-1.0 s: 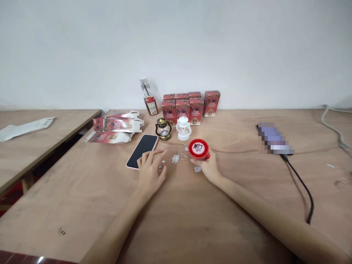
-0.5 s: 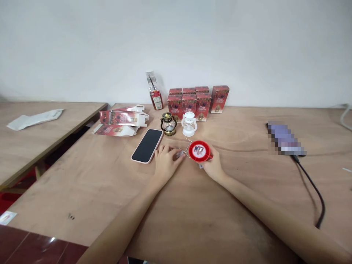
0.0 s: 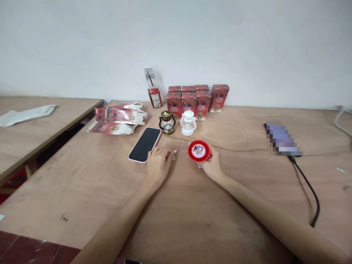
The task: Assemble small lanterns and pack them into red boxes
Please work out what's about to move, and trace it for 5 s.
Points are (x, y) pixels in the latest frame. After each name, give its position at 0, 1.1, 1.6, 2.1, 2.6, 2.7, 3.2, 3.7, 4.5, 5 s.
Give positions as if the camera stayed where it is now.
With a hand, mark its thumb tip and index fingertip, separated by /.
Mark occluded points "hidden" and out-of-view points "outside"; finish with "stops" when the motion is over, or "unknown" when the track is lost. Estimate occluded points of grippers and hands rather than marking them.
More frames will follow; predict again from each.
small red lantern: (200, 153) (193, 157) (192, 160) (192, 160) (191, 163) (191, 163) (191, 163) (190, 163) (191, 162) (194, 156)
white battery cover: (174, 155) (187, 158) (188, 162) (189, 162) (188, 165) (188, 165) (187, 165) hidden hidden (192, 158)
left hand: (173, 151)/(173, 154) (185, 165)/(189, 163) (182, 166)/(191, 164) (183, 163)/(192, 164) (191, 167)/(186, 158) (191, 168)/(185, 158) (185, 161)/(186, 154) (185, 161)/(186, 154) (186, 163)/(187, 154) (169, 154)/(168, 151)
right hand: (195, 157)/(195, 147) (193, 161)/(189, 150) (193, 163)/(186, 153) (192, 163)/(186, 153) (192, 163)/(186, 155) (192, 163)/(186, 154) (194, 161)/(187, 152) (195, 161)/(187, 152) (195, 162)/(188, 152) (196, 160)/(191, 148)

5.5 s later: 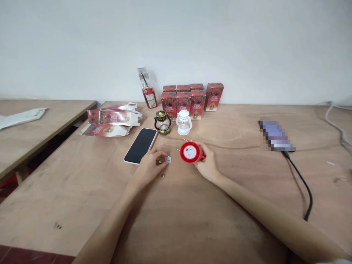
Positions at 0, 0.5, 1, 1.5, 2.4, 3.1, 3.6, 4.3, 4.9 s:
small red lantern: (193, 153) (216, 135) (209, 136) (208, 136) (206, 137) (206, 137) (205, 142) stops
white battery cover: (190, 153) (216, 131) (209, 133) (207, 133) (205, 134) (205, 134) hidden hidden hidden
left hand: (168, 161)/(169, 159) (184, 155)/(187, 154) (184, 140)/(183, 141) (183, 140)/(183, 141) (184, 145)/(185, 141) (200, 130)/(199, 133) (207, 137)/(209, 137) stops
right hand: (192, 158)/(190, 146) (205, 142)/(210, 137) (202, 144)/(207, 136) (202, 144)/(206, 135) (202, 145)/(205, 134) (202, 146)/(204, 135) (199, 147)/(200, 135) stops

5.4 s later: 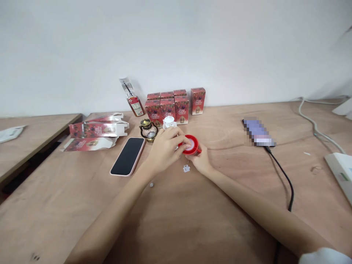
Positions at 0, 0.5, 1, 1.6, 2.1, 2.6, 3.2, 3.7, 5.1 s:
small red lantern: (191, 146) (190, 147) (190, 149) (189, 148) (185, 150) (184, 152) (187, 151) (187, 151) (179, 151)
white battery cover: hidden hidden hidden hidden hidden (159, 168) (164, 171) (169, 180) (169, 180)
left hand: (189, 144)/(187, 145) (188, 141)/(187, 144) (188, 141)/(187, 145) (189, 142)/(189, 147) (177, 151)/(177, 151) (159, 164)/(160, 165) (163, 168)/(163, 172) (170, 170)/(173, 165) (167, 171)/(169, 174)

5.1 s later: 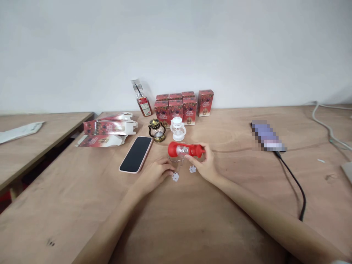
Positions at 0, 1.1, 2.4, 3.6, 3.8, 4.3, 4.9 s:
small red lantern: (186, 151) (191, 149) (192, 148) (193, 148) (191, 149) (185, 154) (184, 155)
thin wire lantern handle: hidden hidden (171, 145) (174, 151) (175, 154) (166, 142) (170, 148)
left hand: (174, 171)/(175, 173) (177, 168)/(178, 170) (174, 136)/(172, 142) (177, 142)/(174, 147) (178, 146)/(175, 151) (165, 128)/(164, 135) (175, 133)/(169, 142)
right hand: (186, 156)/(193, 146) (184, 155)/(192, 141) (186, 153)/(194, 143) (189, 151)/(193, 143) (187, 152)/(191, 144) (180, 162)/(185, 148) (180, 168)/(184, 150)

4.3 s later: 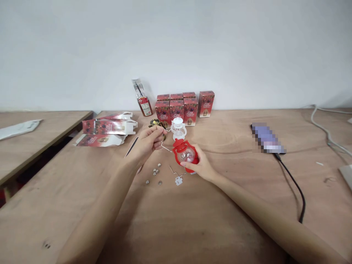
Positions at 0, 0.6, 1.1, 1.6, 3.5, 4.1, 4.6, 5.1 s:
small red lantern: (186, 155) (185, 157) (185, 160) (185, 162) (210, 142) stops
red cardboard lantern box: (109, 127) (109, 127) (109, 127) (109, 127) (106, 123) (100, 138) (157, 152) (149, 178)
thin wire lantern handle: (167, 143) (171, 149) (173, 150) (172, 154) hidden hidden hidden hidden
left hand: (167, 128)/(165, 135) (176, 134)/(170, 143) (177, 137)/(171, 144) (175, 140)/(171, 145) (112, 145)/(114, 132) (122, 155)/(116, 145) (165, 172)/(173, 167) (152, 184)/(170, 171)
right hand: (181, 164)/(185, 149) (180, 169)/(184, 151) (181, 174)/(183, 153) (182, 174)/(183, 155) (205, 152)/(219, 136) (184, 176)/(174, 178) (179, 174)/(174, 174) (179, 181)/(170, 181)

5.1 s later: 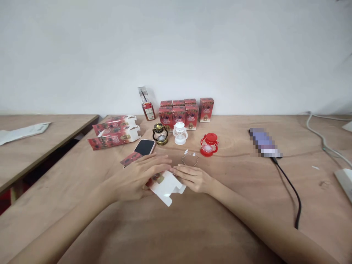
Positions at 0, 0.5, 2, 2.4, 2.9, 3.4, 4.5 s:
small red lantern: (209, 144) (209, 144) (209, 144) (209, 144) (209, 144) (209, 144) (176, 157)
red cardboard lantern box: (154, 176) (156, 164) (148, 170) (149, 169) (154, 169) (150, 167) hidden
left hand: (156, 183)/(172, 171) (161, 168)/(173, 160) (168, 180)/(168, 172) (170, 182)/(171, 175) (177, 193)/(175, 192) unknown
right hand: (181, 181)/(172, 181) (182, 179)/(179, 177) (179, 178)/(173, 172) (174, 180)/(176, 173) (175, 195)/(170, 165) (174, 190)/(166, 189) (180, 163)/(184, 137)

